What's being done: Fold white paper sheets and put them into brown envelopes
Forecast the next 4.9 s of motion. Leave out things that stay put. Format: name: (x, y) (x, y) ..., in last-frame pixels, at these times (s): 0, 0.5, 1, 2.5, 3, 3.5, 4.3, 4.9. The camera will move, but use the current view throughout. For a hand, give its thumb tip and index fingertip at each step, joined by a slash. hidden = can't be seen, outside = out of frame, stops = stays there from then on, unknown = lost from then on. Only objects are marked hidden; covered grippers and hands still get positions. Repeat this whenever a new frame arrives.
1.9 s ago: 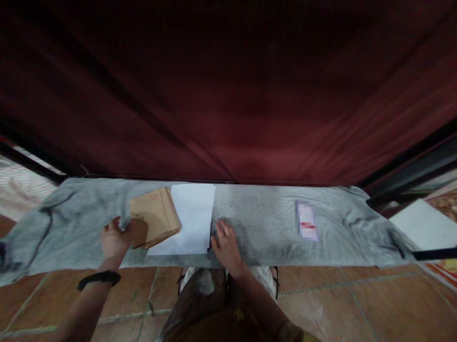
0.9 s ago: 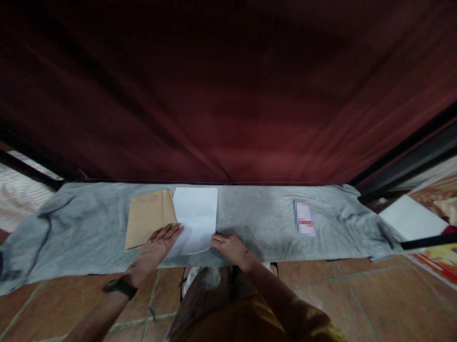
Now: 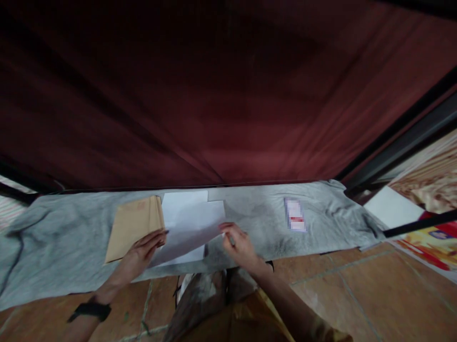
white paper sheet: (193, 228) (237, 213) (241, 221) (237, 224) (235, 228) (235, 229) (237, 218) (236, 212)
left hand: (160, 246)/(167, 237) (207, 222)/(204, 220) (217, 225)/(215, 230) (217, 230)/(216, 230) (208, 241)/(215, 233) (207, 256)/(226, 245) (221, 225)/(218, 232) (220, 211)/(217, 213)
right hand: (225, 235)/(219, 234) (281, 186)/(280, 186) (263, 211)/(260, 201) (261, 251)/(254, 236) (257, 256)/(249, 244) (262, 253)/(252, 246) (257, 225)/(255, 230) (255, 212)/(257, 216)

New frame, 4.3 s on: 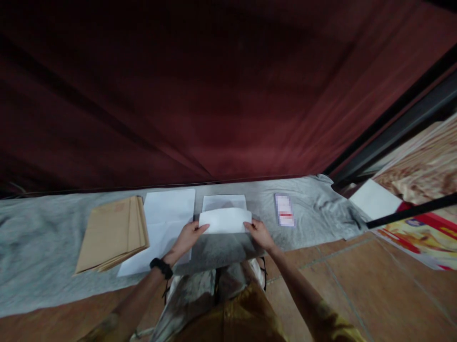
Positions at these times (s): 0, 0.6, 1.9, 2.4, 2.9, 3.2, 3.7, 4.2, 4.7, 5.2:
left hand: (207, 226)/(205, 232) (207, 210)/(204, 213) (209, 218)/(211, 204) (222, 225)/(220, 213) (221, 225)/(221, 212) (227, 217)/(229, 205) (226, 220)/(226, 208) (226, 222)/(225, 209) (225, 221)/(225, 208) (223, 210)/(219, 199)
right hand: (246, 224)/(244, 228) (244, 210)/(246, 214) (245, 208)/(248, 212) (246, 208)/(248, 211) (226, 219)/(226, 209) (229, 220)/(227, 208) (234, 218)/(235, 207) (226, 211)/(224, 203) (227, 211)/(227, 200) (230, 207)/(230, 198)

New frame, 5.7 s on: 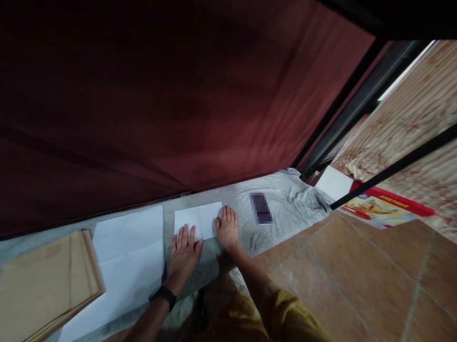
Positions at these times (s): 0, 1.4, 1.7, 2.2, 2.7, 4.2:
white paper sheet: (200, 222) (200, 244) (200, 243) (200, 243) (200, 243) (197, 232)
left hand: (198, 242)/(193, 229) (182, 267)/(184, 250) (206, 249)/(208, 236) (207, 238)/(210, 226) (208, 249)/(212, 235) (183, 242)/(181, 245)
right hand: (218, 220)/(223, 209) (213, 259)/(204, 256) (210, 274)/(199, 266) (208, 275)/(196, 265) (208, 274)/(197, 265) (216, 232)/(217, 233)

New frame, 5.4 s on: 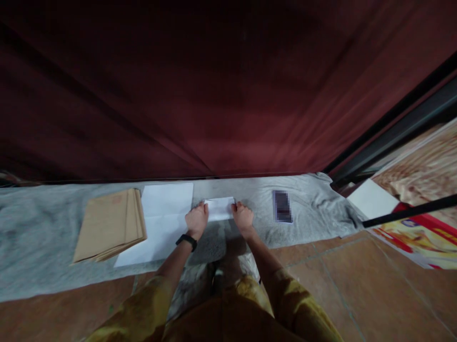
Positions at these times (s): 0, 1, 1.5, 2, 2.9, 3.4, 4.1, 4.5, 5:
white paper sheet: (220, 209) (219, 209) (218, 208) (218, 209) (217, 210) (218, 209) (217, 209) (217, 208) (227, 202)
left hand: (206, 206)/(202, 208) (206, 205)/(202, 205) (216, 214)/(215, 206) (223, 223)/(221, 209) (217, 221)/(212, 208) (217, 212)/(208, 201) (211, 222)/(213, 211) (208, 218)/(214, 212) (212, 207)/(209, 205)
right hand: (233, 206)/(237, 208) (232, 204)/(237, 205) (232, 204)/(237, 206) (234, 204)/(237, 205) (223, 212)/(227, 201) (223, 212)/(227, 201) (223, 212)/(227, 200) (224, 216)/(225, 204) (233, 212)/(229, 214)

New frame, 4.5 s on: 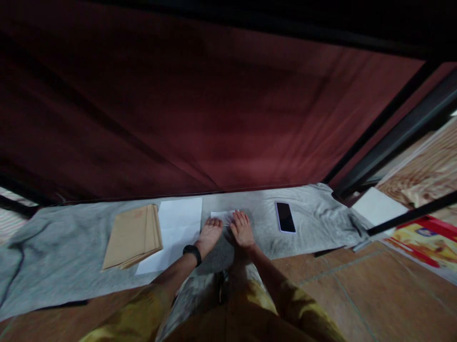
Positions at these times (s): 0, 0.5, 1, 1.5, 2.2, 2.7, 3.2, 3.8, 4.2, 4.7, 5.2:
white paper sheet: (224, 219) (233, 213) (228, 223) (229, 223) (228, 222) (231, 221) (232, 224) (233, 226) (235, 223) stops
left hand: (216, 228)/(222, 223) (220, 217)/(218, 216) (224, 230)/(220, 232) (222, 232)/(221, 233) (224, 230)/(220, 233) (228, 230)/(223, 233) (224, 229)/(221, 231) (223, 230)/(221, 231) (221, 230)/(218, 231) (223, 231)/(222, 230) (222, 233)/(223, 233)
right hand: (231, 226)/(231, 216) (239, 221)/(235, 224) (239, 230)/(238, 222) (226, 227)/(222, 219) (242, 219)/(240, 214) (238, 226)/(237, 228) (237, 229)/(239, 232) (239, 228)/(241, 230) unknown

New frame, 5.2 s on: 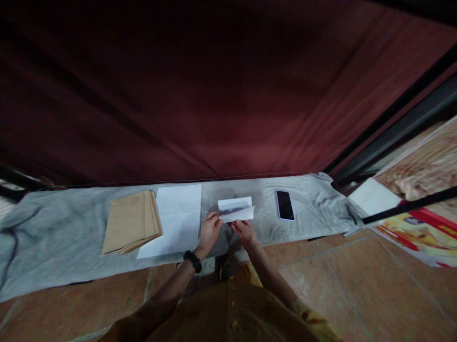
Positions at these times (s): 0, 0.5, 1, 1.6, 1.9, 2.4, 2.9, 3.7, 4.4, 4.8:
white paper sheet: (236, 210) (232, 220) (233, 213) stops
left hand: (222, 221)/(223, 220) (211, 239)/(227, 230) unknown

